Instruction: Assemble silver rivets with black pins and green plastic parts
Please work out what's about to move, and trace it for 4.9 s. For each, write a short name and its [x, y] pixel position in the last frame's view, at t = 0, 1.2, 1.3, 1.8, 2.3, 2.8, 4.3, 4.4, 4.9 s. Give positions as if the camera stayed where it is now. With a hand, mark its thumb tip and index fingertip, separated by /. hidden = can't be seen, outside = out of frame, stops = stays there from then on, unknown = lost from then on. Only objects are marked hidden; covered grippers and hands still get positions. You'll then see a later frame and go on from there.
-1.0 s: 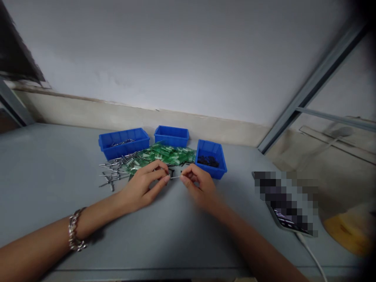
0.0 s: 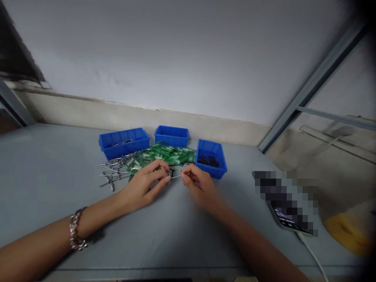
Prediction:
silver rivet: [175, 177] [175, 175] [175, 175] [175, 176] [175, 176] [176, 177] [128, 127] [120, 124] [121, 139]
left hand: [168, 179]/[167, 185] [166, 176]/[167, 180] [166, 176]/[167, 180] [165, 177]/[168, 179] [167, 176]/[167, 182] [168, 179]/[167, 185] [126, 133]/[124, 134] [119, 130]/[116, 131] [121, 137]/[116, 138]

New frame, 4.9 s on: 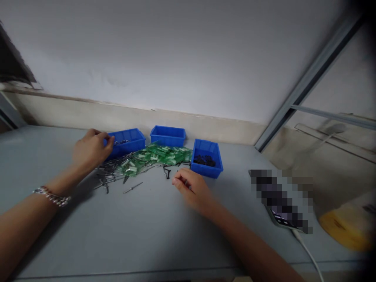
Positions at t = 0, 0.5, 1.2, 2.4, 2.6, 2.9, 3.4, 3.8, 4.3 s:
left hand: [115, 137]/[110, 139] [147, 161]/[146, 158] [154, 173]/[155, 172] [153, 172]/[158, 171] [147, 171]/[156, 171] [147, 173]/[155, 172] [145, 172]/[154, 170] [149, 169]/[156, 165] [165, 181]/[164, 181]
right hand: [174, 180]/[178, 188] [174, 182]/[177, 190] [173, 184]/[176, 190] [171, 184]/[171, 191] [172, 185]/[171, 191] [171, 186]/[171, 192] [170, 186]/[170, 193] [172, 185]/[171, 191] [169, 185]/[168, 191]

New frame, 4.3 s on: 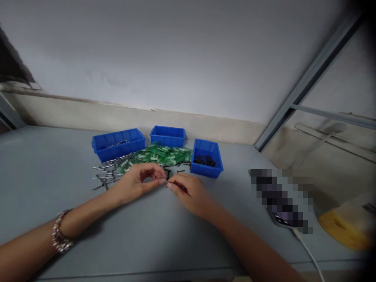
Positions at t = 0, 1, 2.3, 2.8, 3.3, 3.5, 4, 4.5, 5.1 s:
left hand: [165, 181]/[164, 181] [165, 176]/[159, 188] [164, 172]/[160, 184] [165, 174]/[161, 183] [165, 176]/[160, 189] stops
right hand: [169, 185]/[169, 191] [171, 183]/[175, 190] [175, 178]/[176, 184] [175, 175]/[178, 184] [175, 177]/[178, 185] [175, 177]/[178, 186] [172, 182]/[176, 189] stops

